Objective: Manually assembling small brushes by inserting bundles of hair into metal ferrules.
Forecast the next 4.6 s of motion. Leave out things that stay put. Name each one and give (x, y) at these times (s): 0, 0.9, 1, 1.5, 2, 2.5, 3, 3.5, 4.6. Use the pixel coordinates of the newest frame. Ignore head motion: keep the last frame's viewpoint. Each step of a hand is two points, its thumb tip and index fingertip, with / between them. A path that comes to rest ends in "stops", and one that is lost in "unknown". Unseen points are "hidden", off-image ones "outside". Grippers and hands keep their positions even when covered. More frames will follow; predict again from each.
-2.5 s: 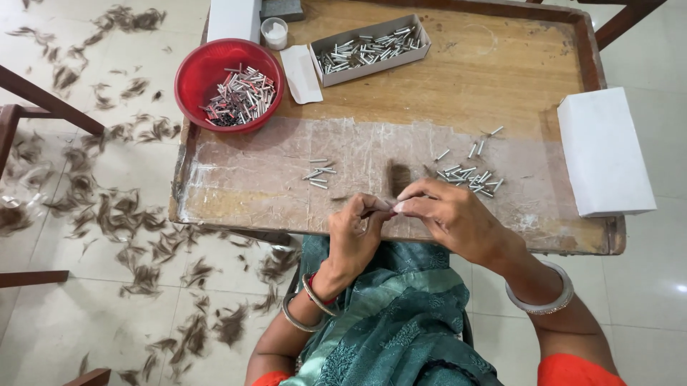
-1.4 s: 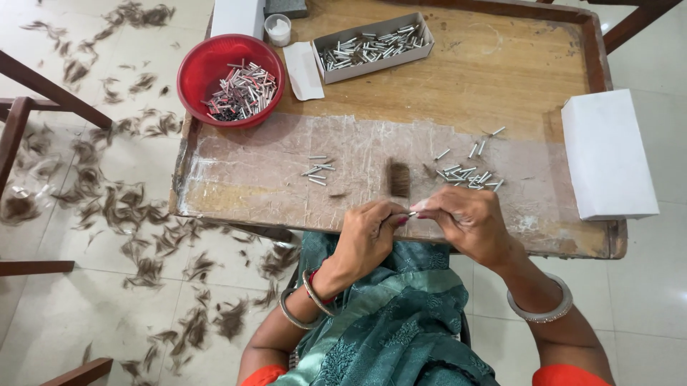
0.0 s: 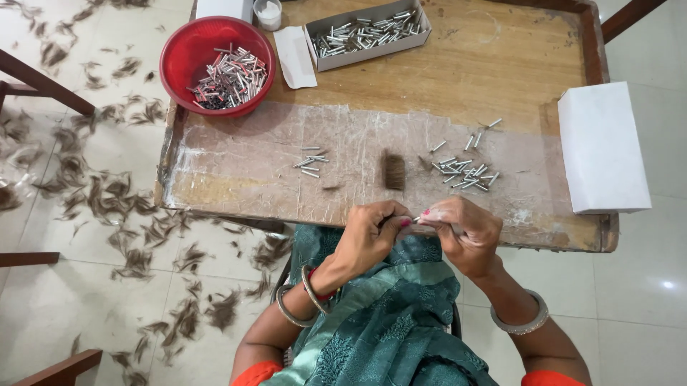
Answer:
small tuft of brown hair: hidden hidden hidden hidden hidden hidden (403, 198) (406, 218) (389, 202)
left hand: (404, 221)/(409, 219) (365, 168)/(378, 134) (368, 167)/(378, 134) (335, 169)/(349, 134) (374, 164)/(367, 137) (380, 186)/(382, 169) (391, 206)/(389, 170) (397, 226)/(402, 216) (384, 201)/(389, 205)
right hand: (428, 214)/(429, 214) (437, 177)/(417, 147) (435, 176)/(415, 146) (395, 186)/(399, 179) (389, 180)/(393, 176) (390, 181)/(393, 175) (409, 199)/(412, 197) (411, 228)/(413, 228) (393, 204)/(393, 198)

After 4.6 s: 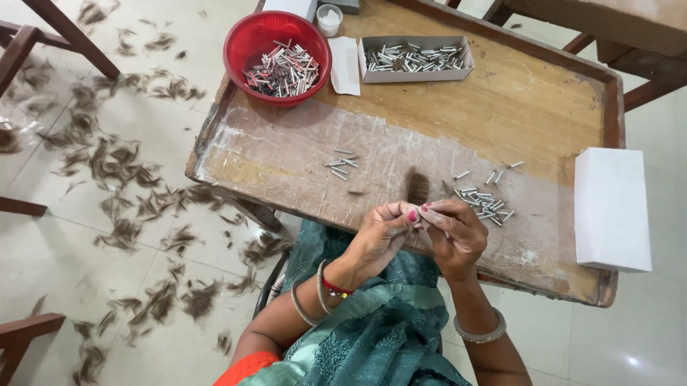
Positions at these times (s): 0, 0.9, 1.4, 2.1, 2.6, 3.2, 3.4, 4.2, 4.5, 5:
silver metal ferrule: hidden (403, 183) (438, 235) (434, 215) (430, 232) (428, 232) (429, 232) (425, 234) (421, 236) (416, 234)
small tuft of brown hair: (419, 214) (445, 215) (434, 237) (439, 225) (435, 231) (438, 233) (435, 232) (431, 237) (427, 238) (421, 236)
left hand: (413, 213)/(417, 218) (393, 188)/(395, 182) (424, 245)/(442, 238) (428, 218)/(431, 218) (429, 228)/(430, 232) (422, 231)/(430, 228) (418, 234)/(430, 229) (416, 235)/(426, 231) (412, 234)/(418, 230) (410, 230)/(412, 230)
right hand: (423, 217)/(425, 210) (457, 219)/(454, 220) (439, 242)/(437, 236) (442, 235)/(443, 219) (440, 229)/(438, 230) (452, 235)/(450, 236) (448, 238)/(446, 237) (439, 239)/(440, 238) (433, 236)/(434, 237) (428, 234)/(425, 231)

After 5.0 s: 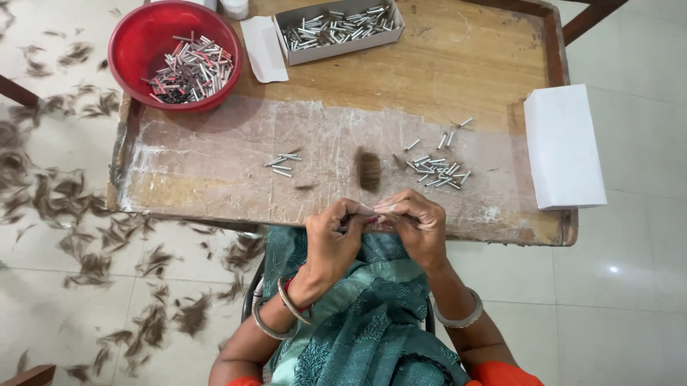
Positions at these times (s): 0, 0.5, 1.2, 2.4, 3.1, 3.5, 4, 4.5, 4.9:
silver metal ferrule: (372, 216) (370, 207) (373, 212) (382, 216) (390, 225) (390, 230) hidden hidden hidden
left hand: (366, 212)/(367, 212) (365, 208)/(363, 204) (363, 212)/(360, 209) (374, 218)/(379, 213) (380, 223)/(385, 225) (382, 228)/(386, 233) (349, 189)/(359, 171) (348, 168)/(362, 130) (312, 160)/(332, 125)
right hand: (384, 213)/(380, 210) (376, 216)/(376, 200) (404, 215)/(381, 208) (408, 223)/(392, 218) (408, 221)/(401, 220) (405, 225)/(404, 227) (444, 192)/(456, 177) (421, 175)/(395, 139) (382, 184)/(384, 173)

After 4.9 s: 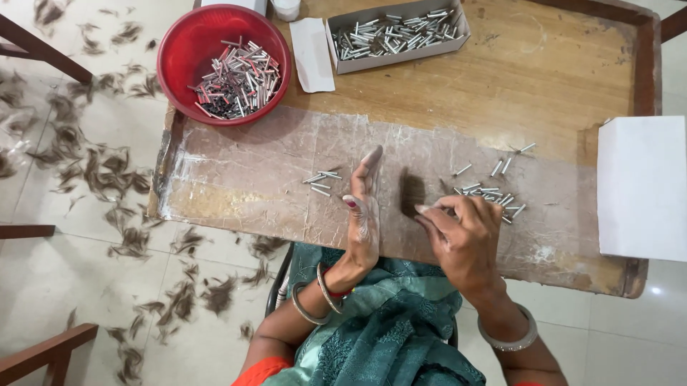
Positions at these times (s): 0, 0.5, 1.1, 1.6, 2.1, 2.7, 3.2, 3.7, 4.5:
small tuft of brown hair: hidden hidden hidden (431, 233) (430, 265) (415, 248) (426, 244) (432, 245) (454, 245)
left hand: (346, 200)/(370, 152) (369, 195)/(381, 154) (403, 202)/(409, 190) (420, 263)/(433, 224) (417, 272)/(424, 264) (402, 243)/(406, 244) (413, 236)/(412, 239) (422, 244)/(427, 248) (358, 204)/(357, 194)
right hand: (419, 219)/(422, 209) (418, 202)/(422, 198) (413, 203)/(417, 194) (439, 243)/(453, 244) (432, 278)/(450, 280) (420, 248)/(420, 239) (423, 253)/(434, 241) (441, 244)/(442, 245) (472, 246)/(468, 247)

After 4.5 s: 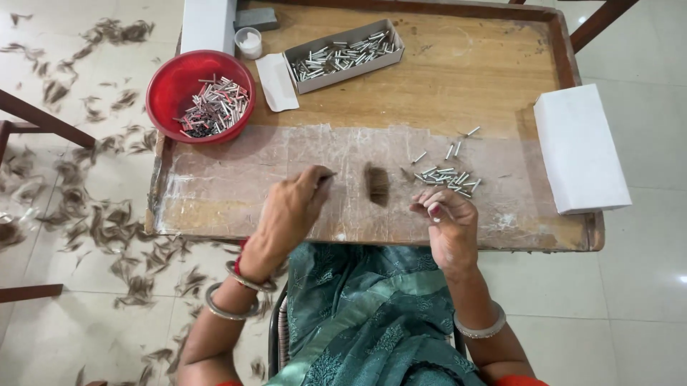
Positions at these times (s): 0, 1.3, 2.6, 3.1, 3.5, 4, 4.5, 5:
silver metal ferrule: (331, 175) (400, 209) (401, 215) (400, 221) (397, 223) (388, 227) (380, 224) (371, 212)
small tuft of brown hair: (416, 207) (408, 214) (409, 212) (407, 219) (404, 223) hidden hidden hidden
left hand: (328, 185)/(326, 177) (396, 217)/(401, 209) (394, 218)/(399, 207) (389, 225)/(395, 215) (386, 226)/(394, 216) (374, 229)/(381, 223) (367, 223)/(371, 222) (369, 213)/(363, 212)
right hand: (431, 205)/(429, 207) (410, 222)/(408, 211) (418, 210)/(423, 211) (415, 220)/(418, 217) (411, 223)/(412, 222) (399, 221)/(398, 223) (390, 221)/(385, 219) (377, 210)/(374, 208)

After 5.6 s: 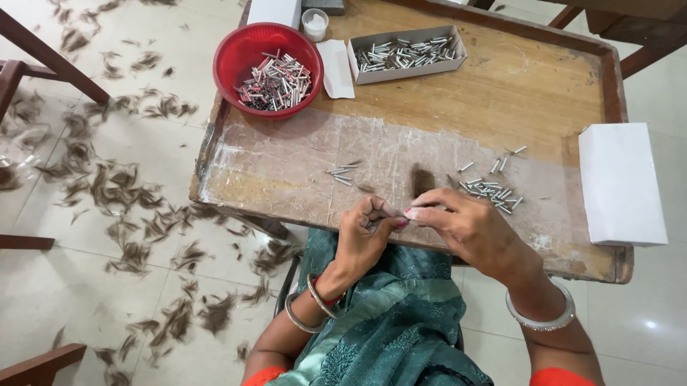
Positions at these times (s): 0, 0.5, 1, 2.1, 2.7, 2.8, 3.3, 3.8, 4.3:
silver metal ferrule: (406, 216) (409, 221) (415, 216) (417, 229) (412, 237) (415, 239) (416, 236) (415, 237) (419, 241)
small tuft of brown hair: hidden hidden (421, 216) hidden (423, 232) (424, 235) (427, 234) (425, 235) (426, 240)
left hand: (401, 219)/(392, 215) (402, 218)/(394, 215) (406, 214)/(401, 207) (308, 209)/(304, 203) (373, 245)/(371, 224) (413, 249)/(411, 228) (413, 240)/(414, 231) (412, 241)/(411, 232) (411, 246)/(412, 236)
right hand: (431, 223)/(412, 212) (429, 223)/(417, 216) (433, 216)/(432, 175) (417, 234)/(421, 198) (420, 237)/(438, 200) (424, 239)/(445, 205) (424, 252)/(440, 220) (431, 249)/(444, 219) (428, 240)/(429, 235)

